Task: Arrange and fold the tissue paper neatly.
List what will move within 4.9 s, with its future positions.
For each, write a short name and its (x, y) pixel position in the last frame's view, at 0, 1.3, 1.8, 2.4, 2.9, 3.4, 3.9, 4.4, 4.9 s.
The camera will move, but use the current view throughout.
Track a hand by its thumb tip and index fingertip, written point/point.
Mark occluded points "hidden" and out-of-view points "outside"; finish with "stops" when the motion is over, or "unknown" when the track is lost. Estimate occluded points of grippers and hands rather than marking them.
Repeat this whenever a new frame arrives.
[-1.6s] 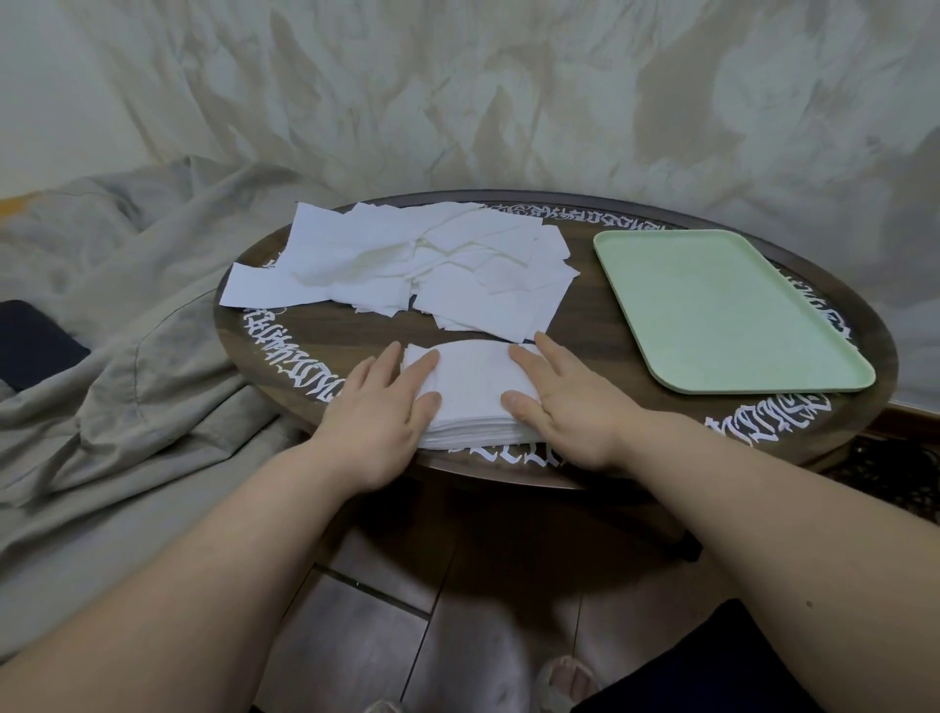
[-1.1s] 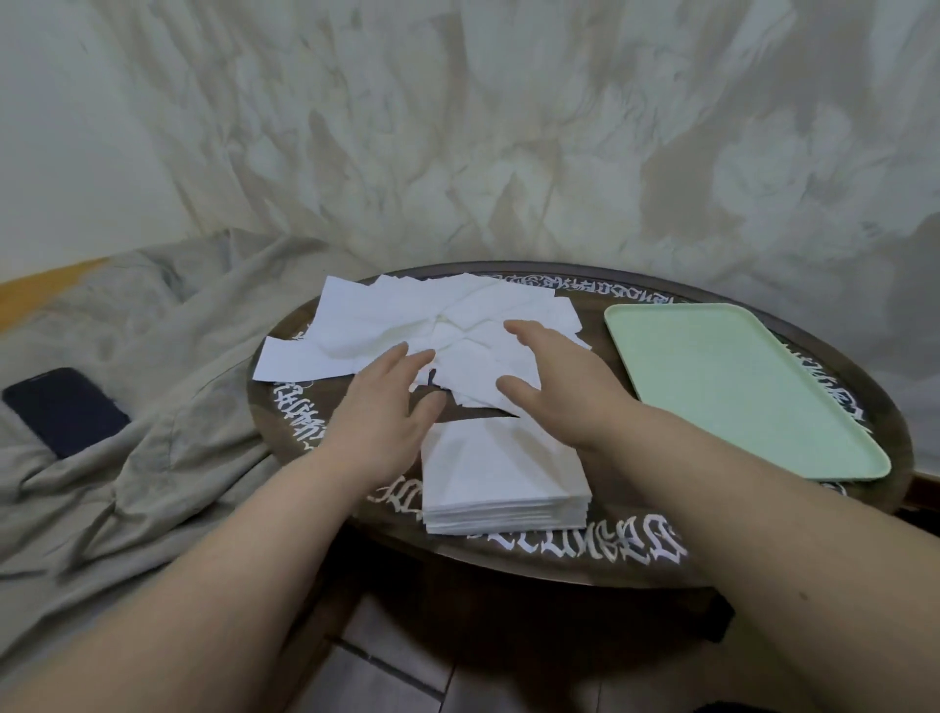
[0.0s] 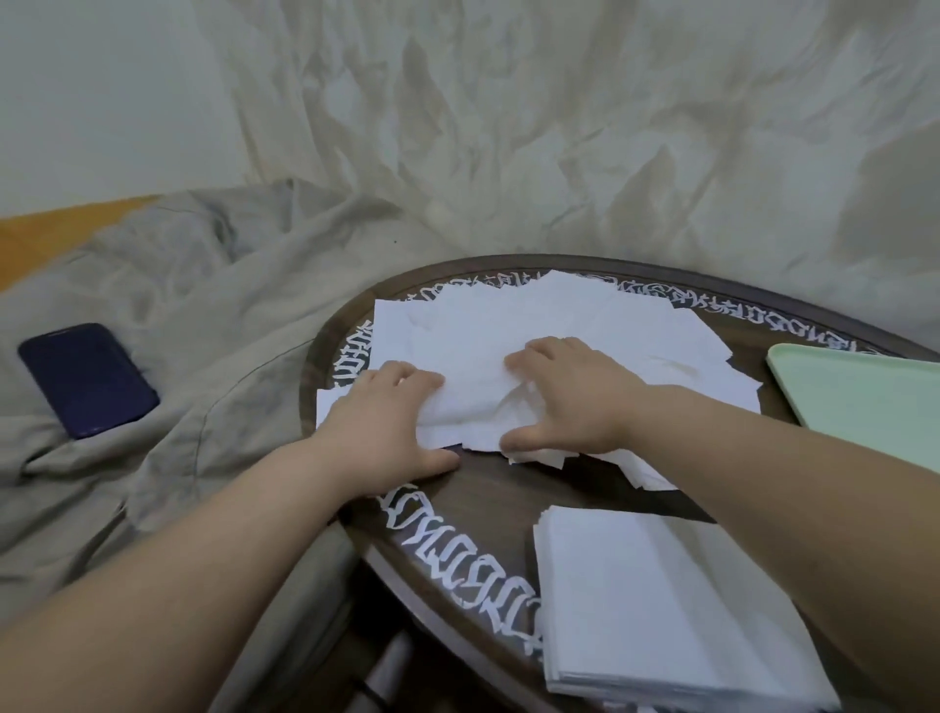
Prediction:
bunch of loose white tissues: (448, 391) (429, 386) (349, 304) (558, 427) (712, 638) (592, 490) (607, 493) (608, 489) (614, 495)
left hand: (461, 453)/(445, 373) (471, 342)/(473, 370) (338, 312)/(335, 289) (524, 422)/(539, 370) (676, 567)/(697, 530) (584, 491)/(579, 450) (589, 483)/(591, 441) (583, 484)/(601, 451) (598, 494)/(613, 457)
right hand: (498, 440)/(501, 354) (441, 415)/(429, 406) (505, 353)/(518, 395) (593, 450)/(594, 398) (755, 631)/(721, 576) (773, 492)/(786, 444) (660, 549)/(728, 611) (666, 527)/(647, 507) (664, 532)/(667, 511)

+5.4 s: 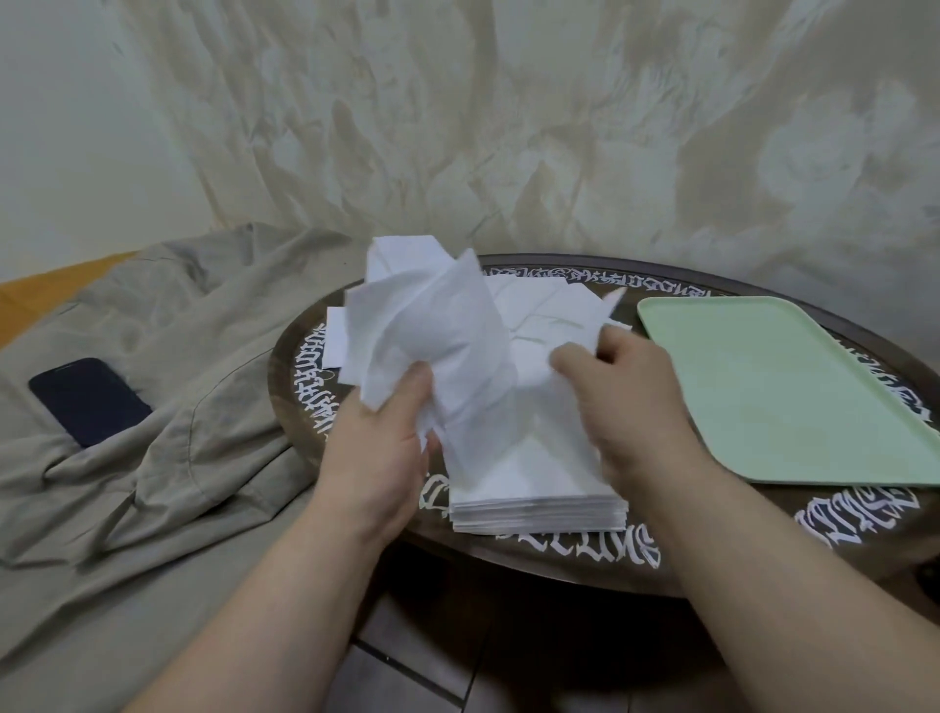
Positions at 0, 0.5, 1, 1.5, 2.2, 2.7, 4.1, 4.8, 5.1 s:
bunch of loose white tissues: (441, 350) (479, 381) (462, 419) (461, 414) (456, 420) (463, 411) (482, 443) (492, 450) (495, 450)
left hand: (433, 364)/(448, 351) (412, 318)/(511, 352) (456, 371)/(506, 368) (442, 376)/(466, 373) (442, 413)/(472, 383) (453, 393)/(481, 385) (454, 404)/(489, 398) (472, 416)/(502, 414) (494, 413)/(506, 408)
right hand: (550, 354)/(567, 377) (508, 384)/(511, 384) (512, 405)/(490, 404) (497, 378)/(517, 393) (461, 418)/(469, 435) (470, 396)/(505, 321) (488, 398)/(483, 397) (484, 387)/(490, 393) (485, 379)/(490, 387)

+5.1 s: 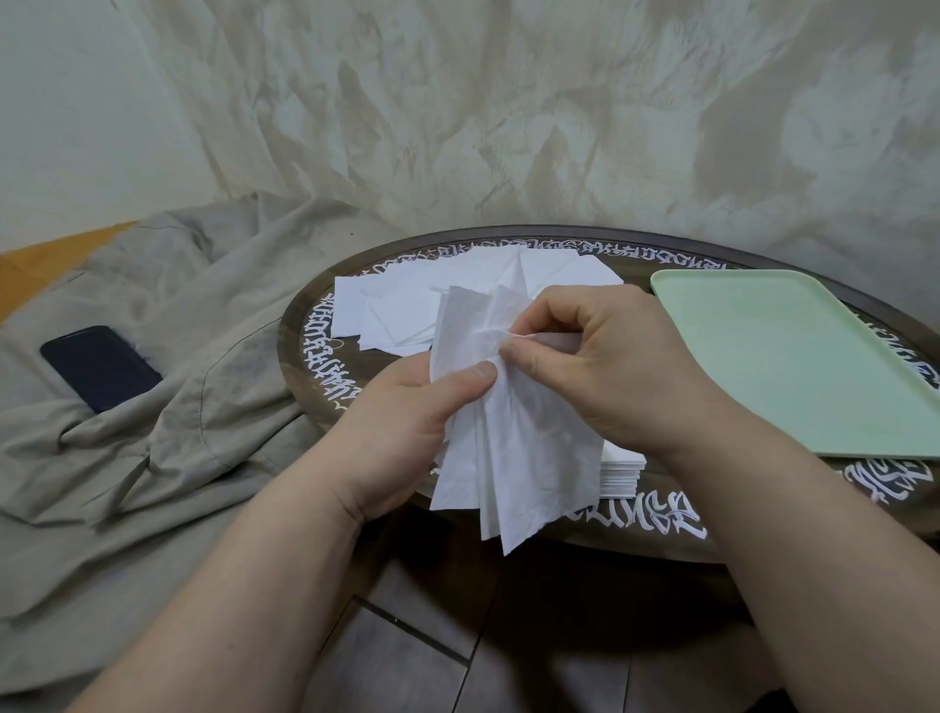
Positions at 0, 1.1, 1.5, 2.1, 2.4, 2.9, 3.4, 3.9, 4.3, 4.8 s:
bunch of loose white tissues: (510, 412) (490, 396) (494, 400) (509, 402) (506, 405) (507, 406) (503, 407) (483, 407) (476, 377) (465, 403)
left hand: (509, 374)/(521, 371) (484, 360)/(504, 357) (482, 355)/(501, 352) (493, 373)/(503, 345) (487, 365)/(500, 354) (488, 380)/(527, 362) (486, 362)/(514, 383) (486, 355)/(513, 370) (461, 332)/(508, 323) (471, 359)/(482, 361)
right hand: (500, 341)/(505, 349) (489, 347)/(511, 346) (515, 370)/(528, 375) (513, 346)/(508, 346) (507, 347)/(499, 343) (502, 342)/(498, 340) (505, 348)/(486, 298) (492, 350)/(495, 347) (520, 374)/(507, 372) (494, 424)/(484, 416)

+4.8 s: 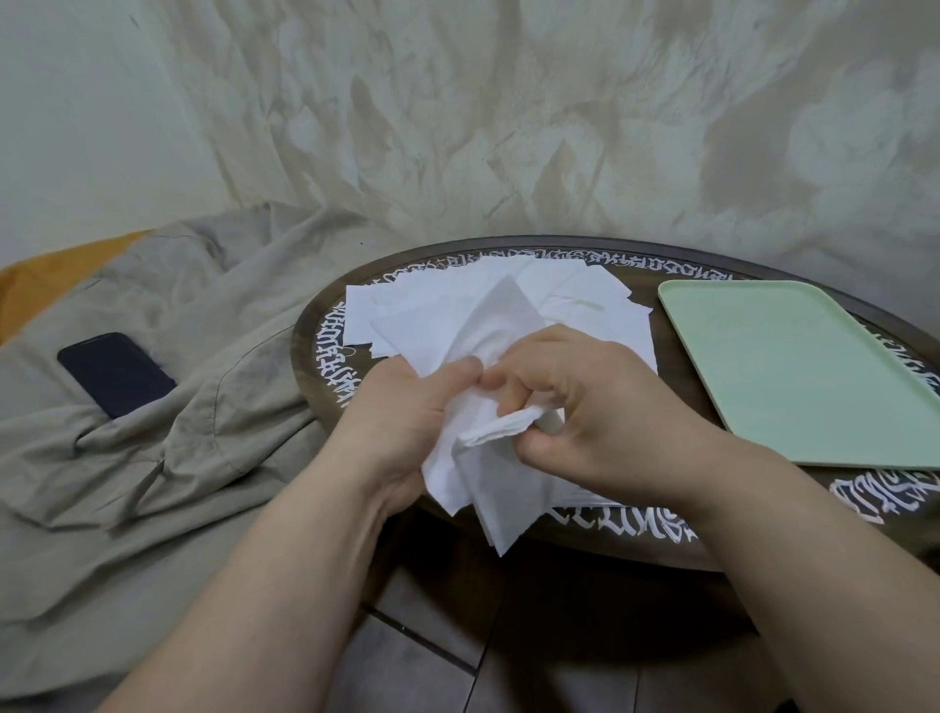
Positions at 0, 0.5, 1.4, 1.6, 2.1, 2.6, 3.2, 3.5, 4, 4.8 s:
bunch of loose white tissues: (482, 412) (520, 367) (521, 387) (520, 376) (528, 375) (491, 336) (489, 340) (485, 348) (502, 365) (491, 375)
left hand: (487, 369)/(498, 370) (471, 314)/(540, 323) (519, 369)/(526, 372) (496, 363)/(526, 371) (520, 384)/(540, 366) (485, 356)/(485, 328) (458, 345)/(480, 332) (460, 350)/(479, 342) (462, 328)/(486, 313) (434, 321)/(467, 321)
right hand: (511, 432)/(502, 424) (558, 365)/(553, 369) (540, 374)/(537, 372) (546, 368)/(539, 370) (539, 371)/(534, 368) (545, 340)/(572, 319) (531, 340)/(534, 352) (522, 334)/(556, 349) (549, 390)/(531, 387) (519, 396)/(512, 374)

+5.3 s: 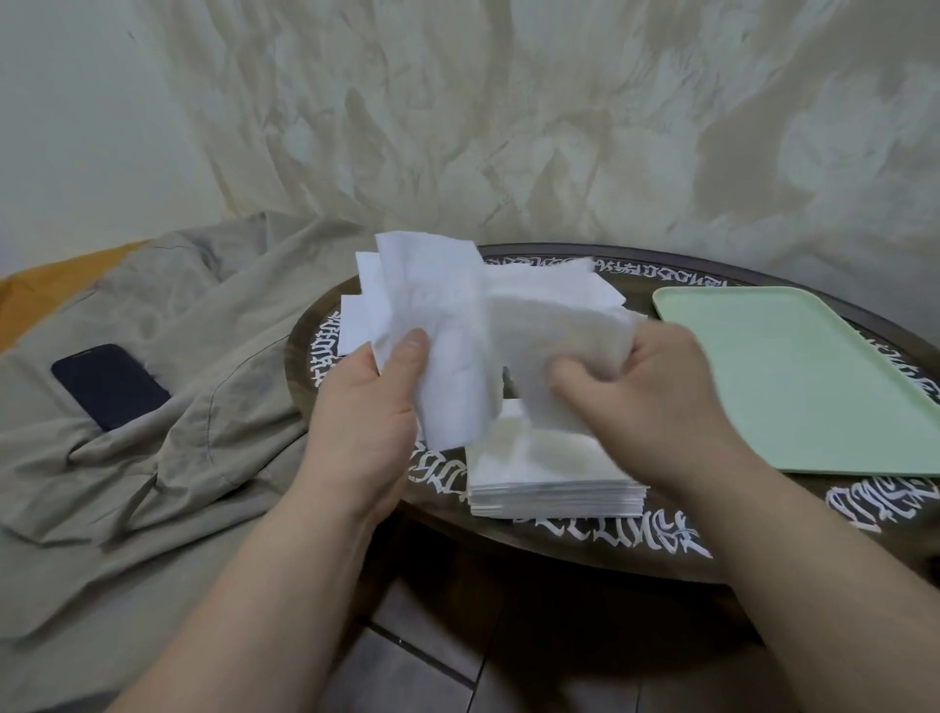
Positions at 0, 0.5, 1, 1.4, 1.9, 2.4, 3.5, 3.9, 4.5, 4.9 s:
bunch of loose white tissues: (470, 350) (492, 412) (507, 392) (514, 386) (522, 379) (521, 380) (507, 393) (504, 404) (503, 391) (500, 398)
left hand: (421, 334)/(447, 329) (480, 347)/(487, 348) (459, 384)/(492, 370) (483, 341)/(521, 355) (495, 397)/(518, 368) (497, 391)/(527, 368) (477, 365)/(507, 356) (477, 388)/(490, 391) (452, 390)/(479, 378) (443, 348)/(478, 366)
right hand: (560, 362)/(560, 373) (522, 441)/(473, 405) (527, 384)/(518, 367) (523, 396)/(506, 372) (523, 403)/(509, 374) (522, 400)/(509, 370) (511, 417)/(523, 423) (517, 420)/(510, 428) (549, 364)/(538, 359) (562, 364)/(544, 370)

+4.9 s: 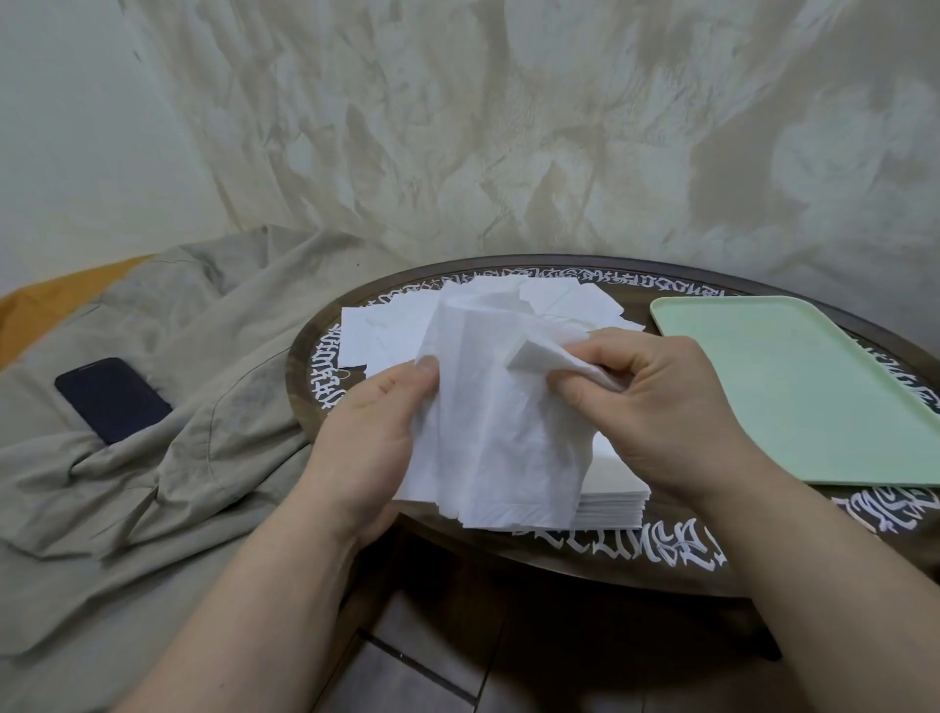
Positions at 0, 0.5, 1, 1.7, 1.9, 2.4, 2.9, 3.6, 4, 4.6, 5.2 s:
bunch of loose white tissues: (496, 412) (479, 404) (496, 417) (496, 443) (501, 456) (513, 455) (510, 455) (512, 457) (491, 427) (508, 453) (519, 460)
left hand: (440, 362)/(475, 380) (376, 384)/(417, 367) (452, 372)/(470, 372) (474, 382)/(484, 412) (473, 381)/(485, 429) (500, 409)/(510, 413) (497, 395)/(497, 416) (491, 406)/(485, 436) (455, 357)/(472, 359) (493, 394)/(517, 386) (510, 403)/(536, 402)
right hand: (557, 378)/(540, 384) (555, 374)/(537, 380) (542, 387)/(520, 385) (533, 402)/(521, 412) (531, 397)/(519, 412) (527, 392)/(522, 400) (521, 390)/(530, 409) (509, 396)/(491, 367) (522, 397)/(535, 407) (532, 399)/(530, 401) (530, 387)/(537, 394)

